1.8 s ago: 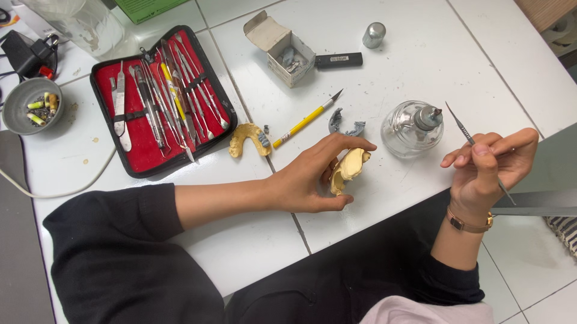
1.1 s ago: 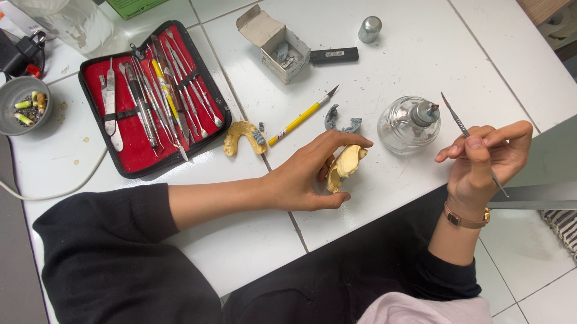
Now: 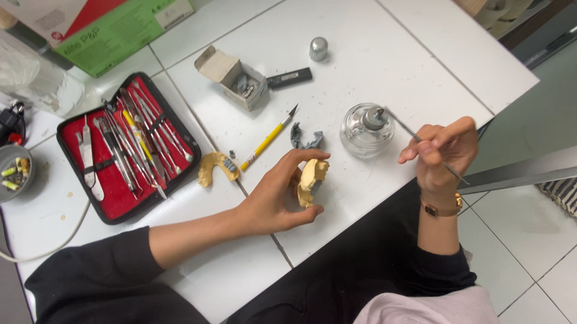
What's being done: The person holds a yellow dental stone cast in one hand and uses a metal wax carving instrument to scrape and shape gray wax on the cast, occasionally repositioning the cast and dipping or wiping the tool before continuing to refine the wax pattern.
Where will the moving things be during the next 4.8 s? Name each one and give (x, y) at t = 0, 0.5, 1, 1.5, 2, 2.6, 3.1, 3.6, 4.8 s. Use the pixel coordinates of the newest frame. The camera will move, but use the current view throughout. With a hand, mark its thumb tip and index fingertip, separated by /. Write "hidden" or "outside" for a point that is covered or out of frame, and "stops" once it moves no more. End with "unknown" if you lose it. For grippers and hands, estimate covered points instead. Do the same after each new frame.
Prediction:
yellow dental stone cast with gray wax: (311, 181) (305, 183) (304, 182) (309, 173) (315, 156) (317, 149) (323, 149) (325, 147) (322, 150)
metal wax carving instrument: (426, 147) (409, 197) (363, 223) (365, 212) (366, 196) (371, 193) (376, 194) stops
left hand: (317, 213)/(325, 157) (315, 215)/(318, 157) (305, 213)/(320, 154) (304, 204)/(329, 143) (310, 186)/(335, 125) (312, 182)/(336, 120) (317, 182)/(342, 118) (320, 180)/(343, 116) (316, 182)/(339, 119)
right hand: (423, 137)/(438, 141) (389, 182)/(410, 177) (345, 213)/(356, 208) (349, 196)/(359, 200) (347, 182)/(359, 186) (351, 179)/(362, 182) (357, 179)/(368, 184) stops

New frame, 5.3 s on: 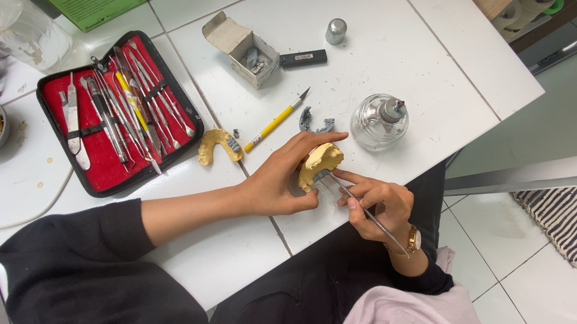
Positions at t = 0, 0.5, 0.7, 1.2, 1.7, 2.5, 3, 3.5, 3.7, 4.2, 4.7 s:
yellow dental stone cast with gray wax: (319, 165) (319, 163) (316, 161) (321, 149) (329, 123) (335, 128) (338, 134) (331, 142) (325, 148) (312, 159) (304, 161)
metal wax carving instrument: (368, 213) (369, 211) (409, 221) (419, 227) (404, 174) (414, 198) (415, 220) (381, 226) (378, 231) (431, 151) (414, 145)
left hand: (310, 197)/(343, 135) (310, 195)/(343, 134) (307, 192)/(337, 130) (315, 182)/(341, 119) (331, 159)/(347, 89) (332, 164)/(353, 102) (335, 168)/(356, 107) (332, 173)/(350, 114) (323, 179)/(343, 119) (309, 192)/(330, 132) (302, 193)/(321, 132)
right hand: (350, 196)/(362, 200) (355, 196)/(365, 198) (405, 228)/(410, 215) (407, 208)/(429, 215) (388, 152)/(401, 163) (398, 178)/(406, 199) (400, 193)/(400, 215) (372, 205)/(384, 228) (367, 208)/(378, 230) (420, 132)/(433, 143) (407, 135)/(425, 134)

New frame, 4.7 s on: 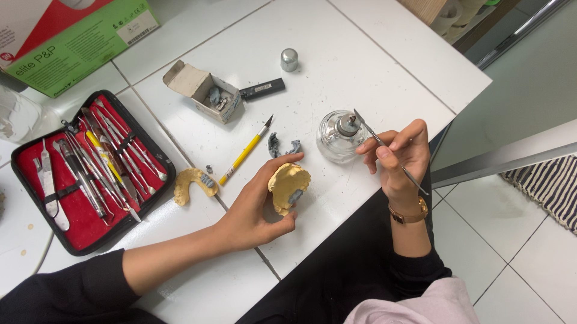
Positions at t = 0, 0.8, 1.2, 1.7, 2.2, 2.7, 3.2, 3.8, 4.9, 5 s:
yellow dental stone cast with gray wax: (288, 186) (291, 184) (298, 178) (301, 173) (303, 171) (305, 171) (303, 171) (304, 170) (307, 179) (307, 180)
metal wax carving instrument: (390, 153) (393, 150) (399, 144) (403, 139) (405, 138) (405, 143) (404, 140) (406, 133) (366, 215) (369, 212)
left hand: (292, 218)/(300, 156) (293, 217)/(303, 155) (306, 211)/(308, 151) (316, 207)/(310, 147) (318, 205)/(312, 145) (313, 204)/(315, 145) (311, 204)/(313, 145) (312, 201)/(314, 143) (311, 207)/(320, 154) (311, 209)/(323, 155)
right hand: (382, 145)/(399, 141) (386, 140)/(402, 141) (391, 136)/(409, 132) (400, 128)/(415, 126) (406, 124)/(419, 117) (393, 134)/(409, 132) (388, 135)/(400, 136) (412, 127)/(416, 126) (343, 205)/(356, 201) (347, 200)/(359, 196)

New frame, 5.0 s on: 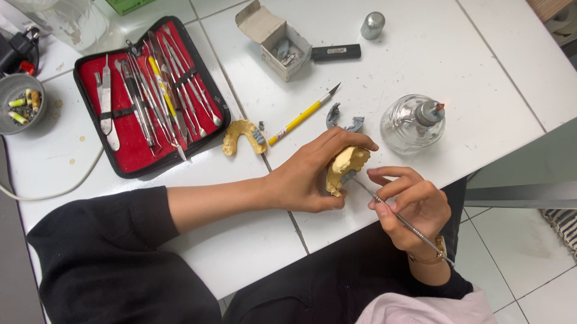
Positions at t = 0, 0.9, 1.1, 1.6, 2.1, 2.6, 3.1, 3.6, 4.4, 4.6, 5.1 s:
yellow dental stone cast with gray wax: (345, 169) (339, 166) (339, 167) (339, 170) (337, 167) (338, 167) (341, 167) (342, 168) (338, 167) (336, 165) (328, 164)
metal wax carving instrument: (401, 219) (382, 216) (383, 217) (380, 221) (377, 219) (377, 219) (382, 219) (385, 221) (382, 217) (382, 216) (373, 215)
left hand: (340, 199)/(371, 148) (321, 191)/(375, 145) (319, 193)/(377, 145) (320, 195)/(379, 144) (320, 192)/(376, 145) (321, 192)/(372, 147) (320, 193)/(380, 141) (320, 193)/(384, 141) (315, 192)/(377, 142) (316, 190)/(373, 142) (316, 190)/(365, 142)
right hand: (380, 200)/(396, 200) (361, 195)/(375, 200) (361, 197)/(375, 202) (360, 199)/(373, 207) (357, 197)/(372, 207) (358, 197)/(372, 207) (360, 196)/(375, 203) (360, 194)/(376, 201) (359, 192)/(372, 198) (359, 189)/(371, 197) (352, 188)/(364, 196)

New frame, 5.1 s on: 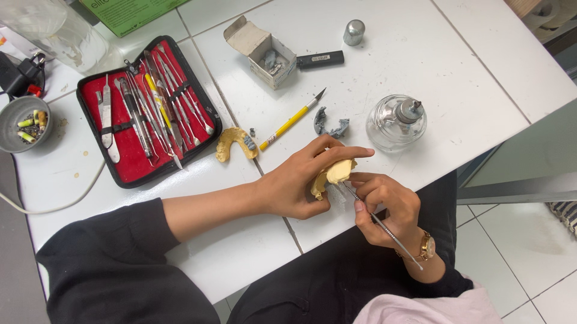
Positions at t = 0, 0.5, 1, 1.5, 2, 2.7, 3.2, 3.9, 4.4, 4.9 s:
yellow dental stone cast with gray wax: (333, 176) (329, 176) (328, 175) (325, 172) (321, 168) (321, 163) (321, 156) stops
metal wax carving instrument: (381, 225) (381, 226) (377, 226) (369, 225) (361, 221) (359, 217) (363, 216) stops
left hand: (323, 202)/(368, 153) (320, 202)/(363, 154) (321, 205)/(356, 154) (317, 200)/(357, 149) (313, 195)/(351, 140) (313, 192)/(346, 135) (312, 185)/(337, 128) stops
right hand: (359, 199)/(371, 206) (357, 199)/(368, 208) (355, 201)/(368, 210) (349, 201)/(361, 208) (342, 199)/(354, 205) (342, 197)/(354, 202) (348, 193)/(360, 202) stops

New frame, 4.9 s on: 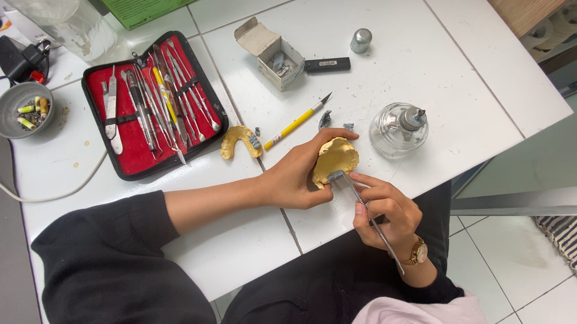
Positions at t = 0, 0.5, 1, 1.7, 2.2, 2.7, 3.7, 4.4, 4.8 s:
yellow dental stone cast with gray wax: (335, 161) (331, 153) (336, 169) (343, 180) (342, 181) (336, 179) (331, 176) stops
metal wax carving instrument: (373, 223) (418, 209) (461, 159) (451, 158) (450, 157) (447, 163) (397, 226) stops
left hand: (325, 192)/(354, 135) (326, 186)/(344, 125) (332, 199)/(354, 150) (326, 206)/(366, 150) (331, 209)/(367, 154) (329, 205)/(364, 159) (326, 202)/(367, 137) (328, 199)/(370, 144) (330, 199)/(371, 143)
right hand: (358, 200)/(369, 208) (400, 190)/(417, 193) (448, 144)/(466, 144) (441, 139)/(459, 144) (440, 141)/(458, 145) (435, 147)/(452, 149) (373, 205)/(395, 206) (366, 203)/(386, 205) (368, 204)/(389, 206)

